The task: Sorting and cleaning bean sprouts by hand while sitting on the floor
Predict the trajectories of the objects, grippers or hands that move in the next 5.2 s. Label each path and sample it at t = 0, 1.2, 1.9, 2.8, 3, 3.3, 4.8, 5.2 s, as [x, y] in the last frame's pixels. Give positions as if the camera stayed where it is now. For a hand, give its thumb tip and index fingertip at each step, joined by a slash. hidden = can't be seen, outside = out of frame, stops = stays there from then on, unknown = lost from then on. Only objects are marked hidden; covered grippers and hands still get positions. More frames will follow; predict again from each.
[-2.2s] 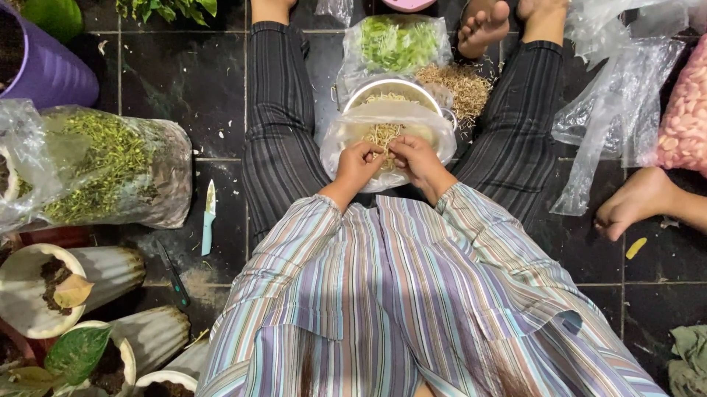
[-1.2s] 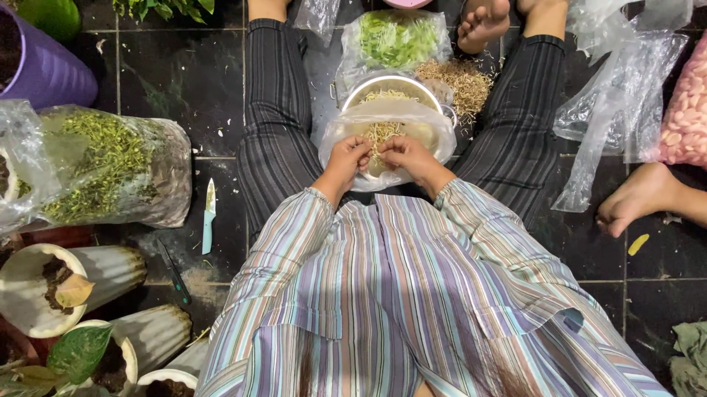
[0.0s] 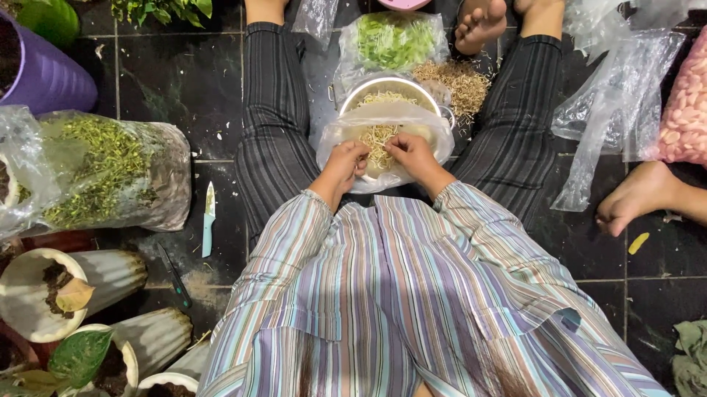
left hand: [369, 147]/[364, 149] [364, 147]/[363, 144] [382, 154]/[380, 149] [378, 151]/[374, 154] [374, 150]/[373, 151] [373, 157]/[375, 151] [365, 143]/[365, 143] [366, 142]/[366, 143]
right hand: [384, 149]/[385, 149] [414, 128]/[413, 123] [394, 144]/[394, 144] [385, 141]/[387, 141] [418, 130]/[418, 124] [407, 151]/[411, 149] [390, 145]/[389, 136] [396, 142]/[395, 132]

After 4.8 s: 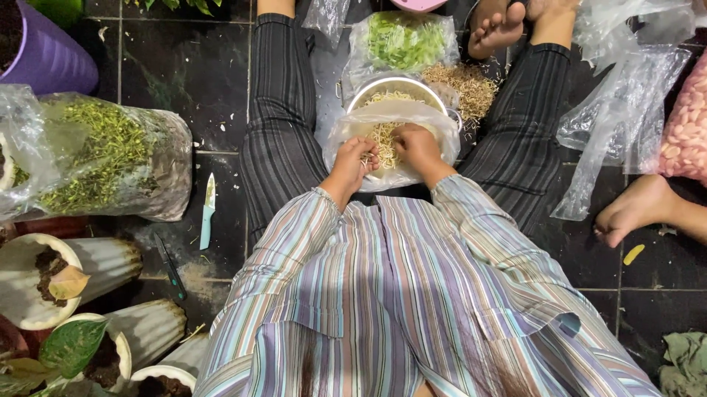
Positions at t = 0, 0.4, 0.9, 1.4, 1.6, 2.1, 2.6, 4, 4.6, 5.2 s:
left hand: [372, 142]/[371, 142] [373, 141]/[372, 141] [389, 152]/[389, 146] [387, 152]/[386, 151] [380, 150]/[381, 149] [370, 140]/[370, 142] [382, 148]/[380, 148] [379, 147]/[376, 145] [380, 146]/[381, 145] [374, 145]/[375, 143]
right hand: [395, 145]/[395, 136] [401, 143]/[401, 133] [396, 145]/[397, 144] [387, 152]/[390, 149] [404, 137]/[405, 134] [387, 150]/[390, 146] [388, 155]/[387, 150] [389, 149]/[390, 148] [388, 152]/[387, 148] [399, 140]/[400, 138]

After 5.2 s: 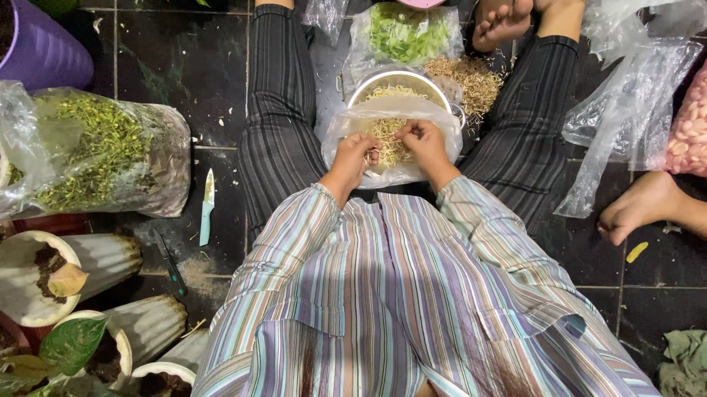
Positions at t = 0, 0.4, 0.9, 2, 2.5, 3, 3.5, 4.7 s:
right hand: [400, 135]/[402, 134] [389, 147]/[391, 142] [387, 141]/[386, 137] [386, 141]/[388, 136] [385, 147]/[386, 141] [385, 145]/[385, 142] [408, 130]/[409, 122] [386, 134]/[386, 131]

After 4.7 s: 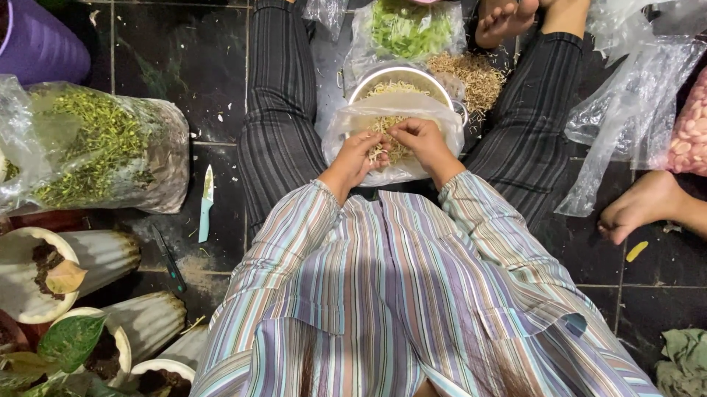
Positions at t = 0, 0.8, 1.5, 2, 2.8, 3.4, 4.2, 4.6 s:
left hand: [381, 133]/[385, 136] [382, 137]/[380, 135] [376, 133]/[375, 133] [362, 132]/[367, 130] [389, 147]/[389, 140] [382, 138]/[381, 142] [382, 141]/[381, 142] [376, 139]/[377, 138]
right hand: [389, 132]/[388, 130] [391, 144]/[392, 139] [404, 125]/[402, 128] [380, 149]/[385, 141] [395, 136]/[397, 134] [390, 138]/[392, 135] [385, 146]/[389, 143] [399, 134]/[398, 130]

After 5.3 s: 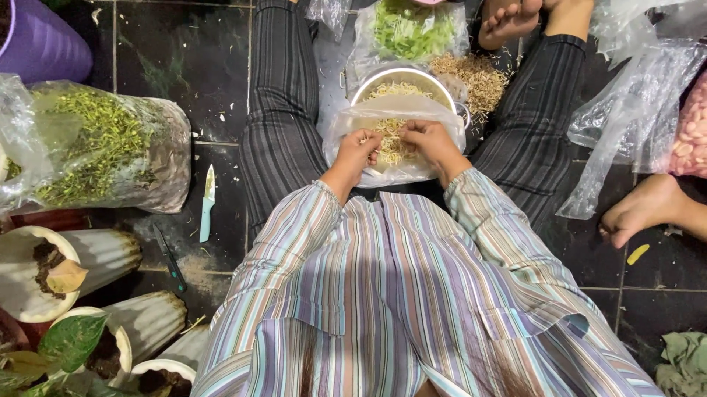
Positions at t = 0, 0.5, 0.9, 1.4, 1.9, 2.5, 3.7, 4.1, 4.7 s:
left hand: [380, 136]/[380, 136] [385, 139]/[382, 142] [393, 151]/[388, 147] [390, 154]/[388, 148] [379, 144]/[381, 139] [376, 137]/[376, 136] [386, 142]/[386, 141] [386, 148]/[386, 148] [370, 131]/[373, 134]

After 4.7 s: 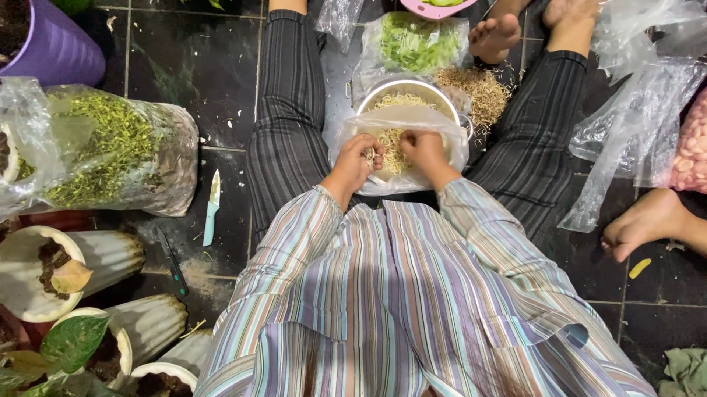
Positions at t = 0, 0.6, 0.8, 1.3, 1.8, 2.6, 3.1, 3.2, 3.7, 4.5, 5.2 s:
left hand: [373, 138]/[376, 141] [389, 151]/[388, 150] [390, 149]/[388, 148] [390, 152]/[388, 147] [391, 157]/[389, 150] [376, 141]/[378, 140] [379, 143]/[383, 140] [380, 143]/[383, 141] [387, 149]/[387, 146] [397, 161]/[394, 155] [384, 149]/[387, 148]
right hand: [401, 144]/[403, 139] [400, 144]/[401, 143] [390, 149]/[394, 146] [394, 144]/[396, 148] [396, 146]/[397, 147] [508, 77]/[507, 71] [461, 115]/[458, 116] [413, 151]/[412, 145] [414, 146]/[414, 142] [394, 153]/[396, 151] [418, 151]/[420, 146]

